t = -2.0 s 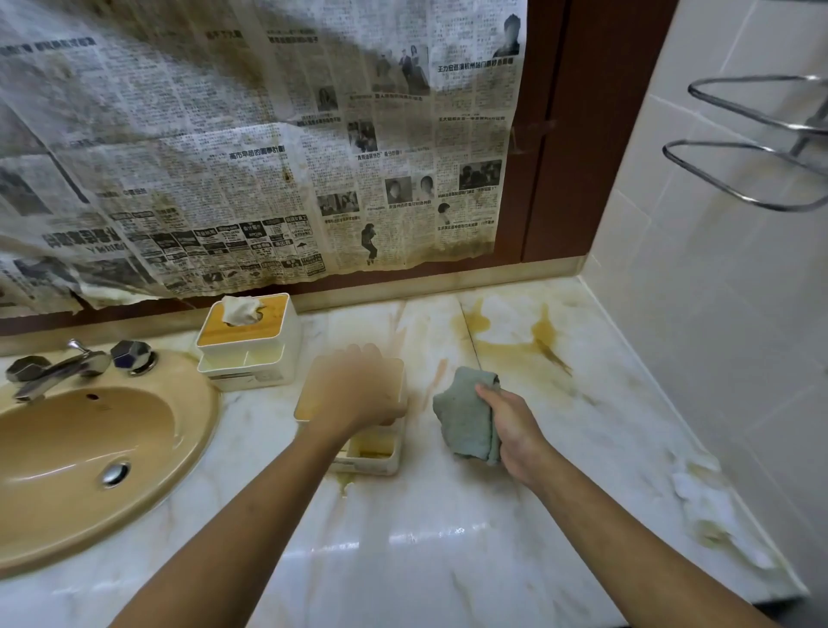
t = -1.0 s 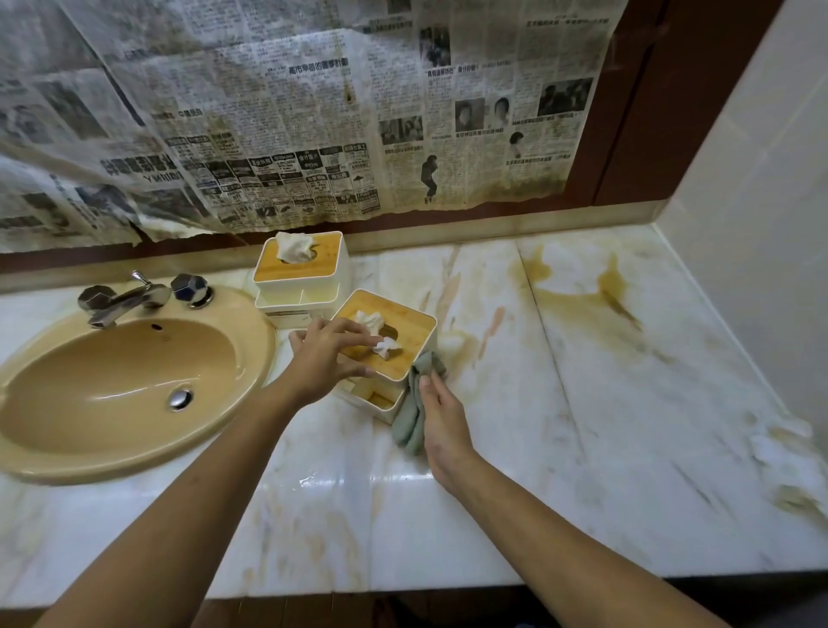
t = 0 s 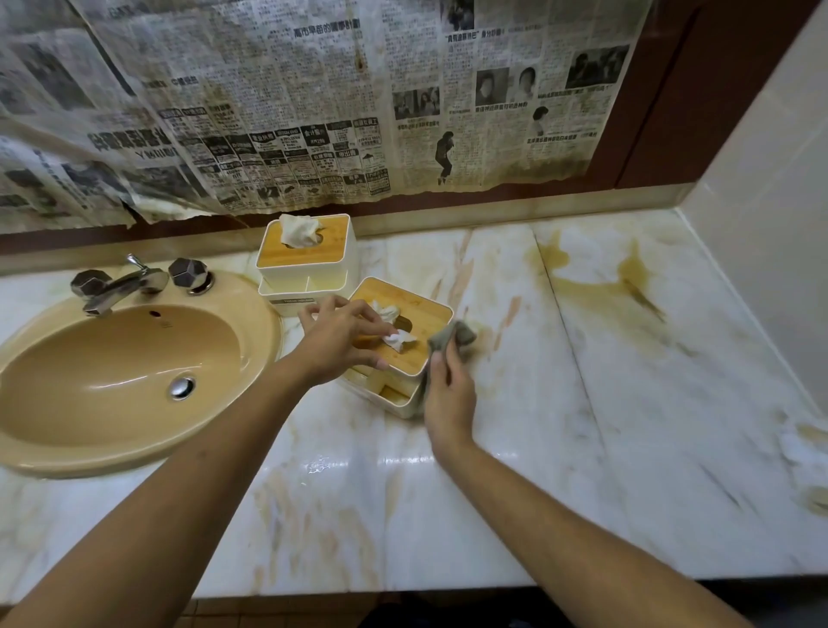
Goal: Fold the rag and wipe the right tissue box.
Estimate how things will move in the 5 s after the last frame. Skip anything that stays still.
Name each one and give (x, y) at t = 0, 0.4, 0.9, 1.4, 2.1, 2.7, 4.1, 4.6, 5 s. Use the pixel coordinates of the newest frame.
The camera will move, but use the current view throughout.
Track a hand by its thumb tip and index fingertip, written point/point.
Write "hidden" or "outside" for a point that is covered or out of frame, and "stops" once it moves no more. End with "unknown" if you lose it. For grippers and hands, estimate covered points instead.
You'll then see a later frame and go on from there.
grey-green rag: (449, 339) (422, 377) (417, 395) (465, 345) (498, 334) (491, 341) (512, 359) (492, 390) (447, 379)
white tissue box with wooden lid: (395, 343) (395, 343) (395, 341) (399, 345) (394, 349) (405, 348) (417, 354) stops
left hand: (392, 362)/(398, 329) (392, 361)/(397, 330) (393, 362)/(397, 329) (394, 361)/(395, 329) (446, 321)/(405, 307) (389, 304)/(369, 308) (435, 350)/(430, 328) (408, 367)/(419, 351) (412, 357)/(418, 340)
right hand: (437, 355)/(448, 329) (421, 386)/(429, 354) (424, 385)/(431, 357) (492, 325)/(477, 317) (530, 310)/(507, 304) (521, 314)/(496, 309) (533, 329)/(513, 318) (508, 361)/(486, 353) (449, 391)/(449, 360)

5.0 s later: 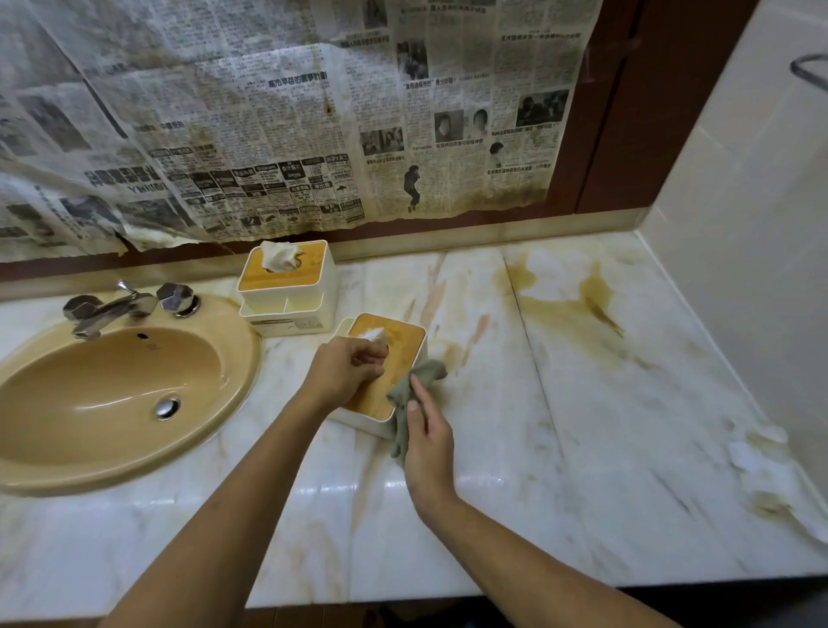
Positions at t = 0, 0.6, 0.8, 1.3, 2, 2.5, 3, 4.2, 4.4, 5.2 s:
grey-green rag: (408, 392) (402, 424) (433, 329) (430, 354) (469, 371) (456, 374) (410, 417) (433, 364) (398, 417) (443, 361)
white tissue box with wooden lid: (378, 373) (378, 374) (379, 373) (379, 373) (371, 375) (393, 357) (388, 355) stops
left hand: (378, 373)/(384, 356) (380, 370)/(388, 357) (382, 369)/(388, 355) (380, 370)/(387, 356) (417, 369)/(384, 359) (349, 369)/(388, 350) (402, 400)/(395, 356) (391, 400)/(389, 357) stops
right hand: (410, 404)/(410, 374) (411, 410)/(416, 381) (429, 347)/(430, 323) (425, 364)/(427, 342) (493, 354)/(484, 339) (476, 355)/(466, 340) (421, 396)/(440, 374) (436, 358)/(444, 344) (412, 393)/(423, 379) (452, 332)/(444, 336)

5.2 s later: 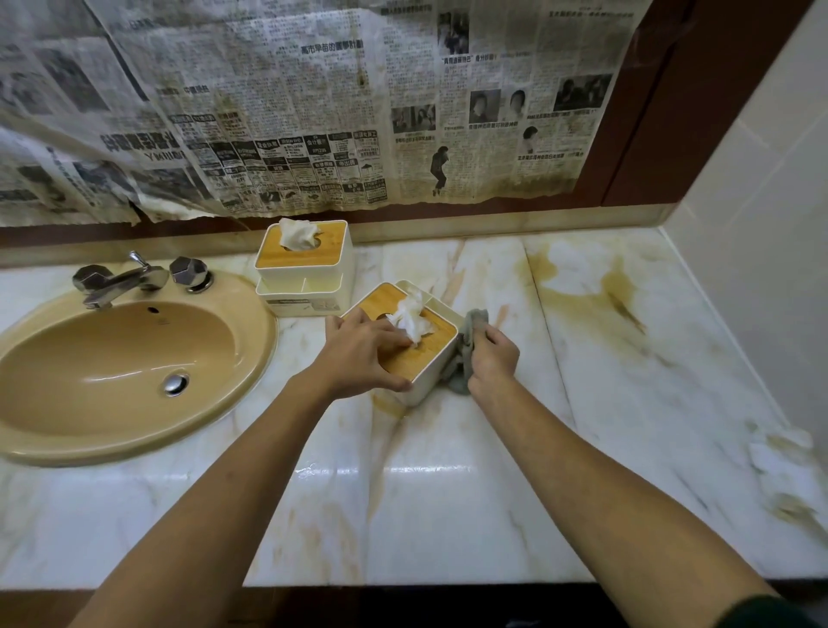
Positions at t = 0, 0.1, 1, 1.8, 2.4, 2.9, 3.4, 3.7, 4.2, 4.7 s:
grey-green rag: (464, 350) (469, 353) (503, 355) (501, 379) (457, 351) (451, 362) (450, 366) (482, 331) (516, 349) (516, 351)
white tissue box with wooden lid: (408, 339) (408, 340) (414, 336) (414, 335) (412, 334) (409, 332) (409, 332) (411, 332) (429, 330) (440, 330)
left hand: (415, 384)/(414, 342) (414, 384)/(414, 341) (421, 308)/(400, 302) (428, 334)/(404, 311) (425, 335)/(404, 312) (426, 333)/(406, 309) (426, 335)/(407, 309) (424, 339)/(410, 313) (415, 339)/(437, 312) (446, 325)/(445, 302)
right hand: (475, 320)/(467, 324) (486, 324)/(477, 328) (535, 327)/(521, 323) (524, 355)/(517, 350) (461, 339)/(465, 327) (462, 340)/(463, 334) (467, 343)/(460, 338) (497, 309)/(497, 302) (534, 331)/(529, 319) (533, 333)/(527, 322)

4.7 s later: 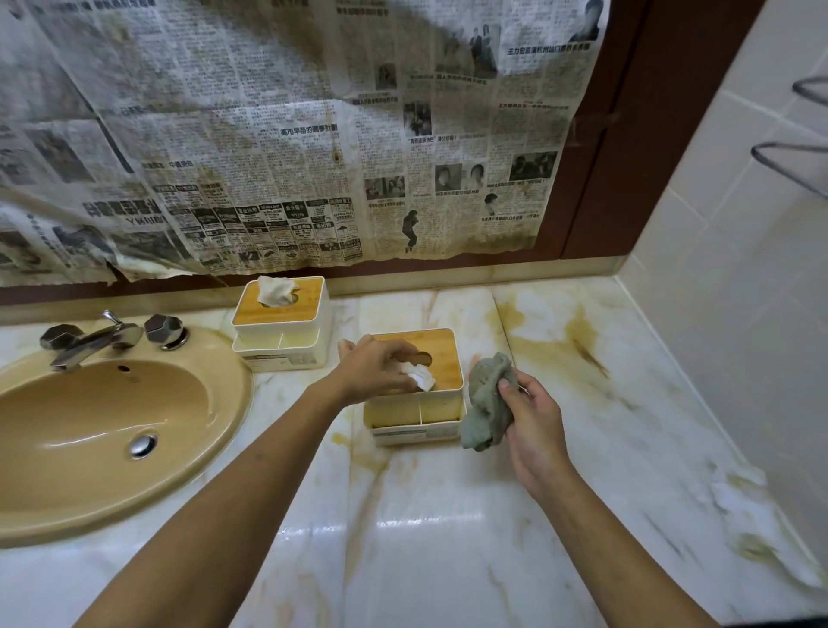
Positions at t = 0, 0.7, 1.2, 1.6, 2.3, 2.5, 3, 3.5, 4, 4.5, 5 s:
grey-green rag: (486, 403) (456, 365) (416, 337) (406, 315) (413, 341) (411, 349) (402, 324) (409, 359) (411, 441) (397, 393) (388, 412)
white tissue box with wooden lid: (414, 385) (394, 397) (394, 397) (394, 397) (394, 397) (394, 397) (394, 397) (394, 397) (394, 397) (394, 397) (386, 378)
left hand: (419, 378)/(418, 356) (434, 343)/(438, 330) (396, 302)/(380, 314) (373, 273)/(378, 260) (387, 331)/(392, 316) (386, 339)/(396, 325) (343, 281)/(382, 277) (387, 352)/(388, 309) (390, 422)/(389, 423) (363, 393)/(368, 384) (361, 373)/(359, 365)
right hand: (501, 384)/(496, 374) (455, 350)/(445, 328) (434, 304)/(434, 310) (431, 256)/(415, 268) (440, 312)/(422, 305) (430, 328)/(419, 317) (455, 303)/(434, 263) (419, 345)/(438, 289) (424, 428)/(425, 420) (425, 378)/(421, 365) (396, 412)/(385, 405)

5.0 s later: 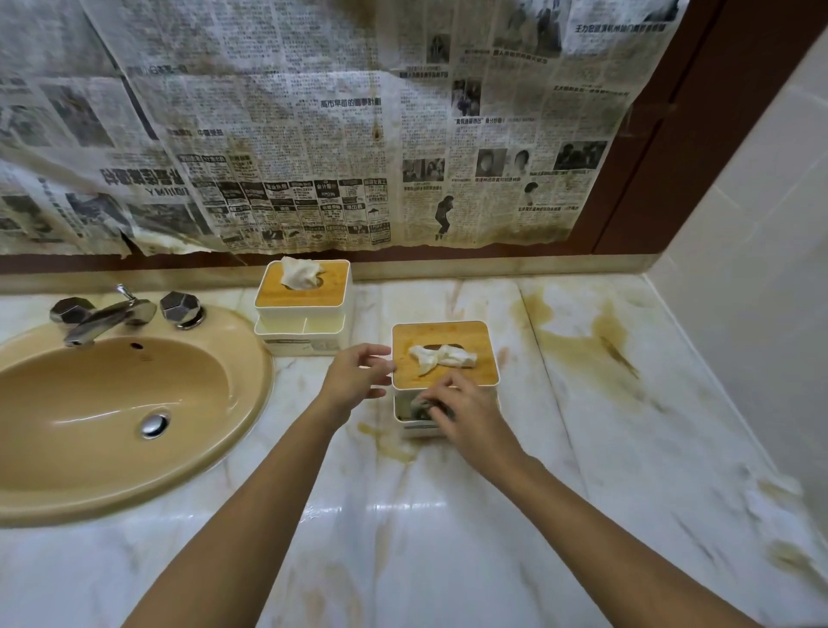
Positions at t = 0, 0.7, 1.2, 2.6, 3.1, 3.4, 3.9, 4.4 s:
grey-green rag: (424, 407) (417, 409) (407, 411) (462, 407) (462, 407) (468, 407) (502, 375) (503, 372)
white tissue box with wooden lid: (444, 375) (440, 373) (442, 375) (454, 388) (456, 385) (455, 384) stops
right hand: (433, 407)/(422, 399) (436, 407)/(429, 406) (420, 410)/(408, 416) (478, 398)/(460, 403) (480, 396)/(474, 397) (483, 398)/(479, 400) (539, 339)/(529, 341) (507, 346)/(502, 348)

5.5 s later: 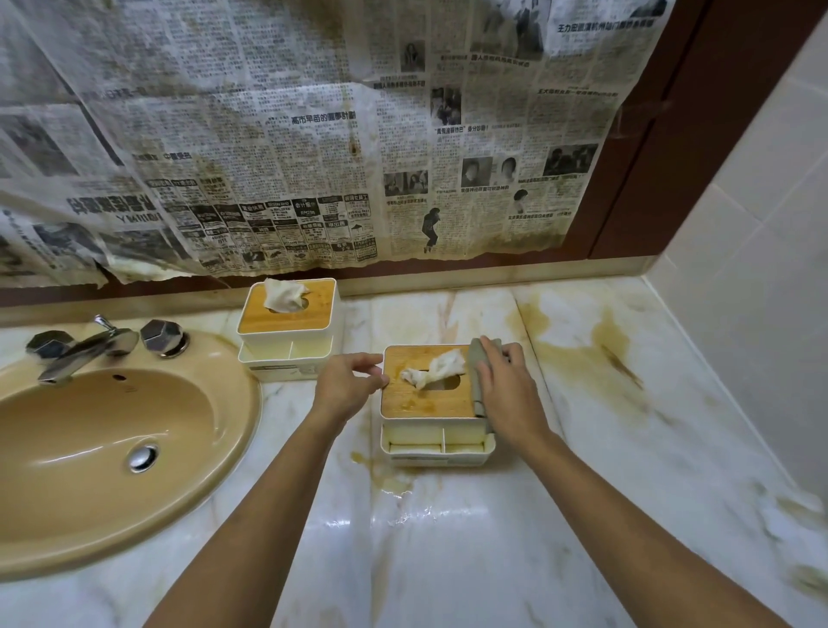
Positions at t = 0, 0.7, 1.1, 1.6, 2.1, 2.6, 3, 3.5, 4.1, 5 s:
grey-green rag: (479, 373) (476, 391) (485, 359) (514, 412) (500, 422) (480, 422) (446, 413) (452, 420) (456, 409) (510, 423)
white tissue box with wooden lid: (435, 403) (436, 396) (438, 403) (435, 419) (421, 417) (423, 415) (419, 414) (423, 412) (423, 411) (435, 440)
left hand: (385, 379)/(381, 359) (387, 380)/(380, 364) (386, 374)/(380, 358) (401, 420)/(379, 356) (417, 364)/(386, 369) (420, 391)/(384, 368) (416, 383)/(392, 374) (428, 425)/(392, 372) (428, 426)/(394, 372) (471, 446)/(417, 355)
right hand: (484, 358)/(483, 334) (472, 364)/(483, 335) (484, 326)/(480, 321) (502, 367)/(497, 384) (494, 385)/(483, 391) (484, 382)/(479, 371) (448, 387)/(450, 355) (447, 413)/(464, 374) (457, 391)/(472, 359) (507, 383)/(495, 396)

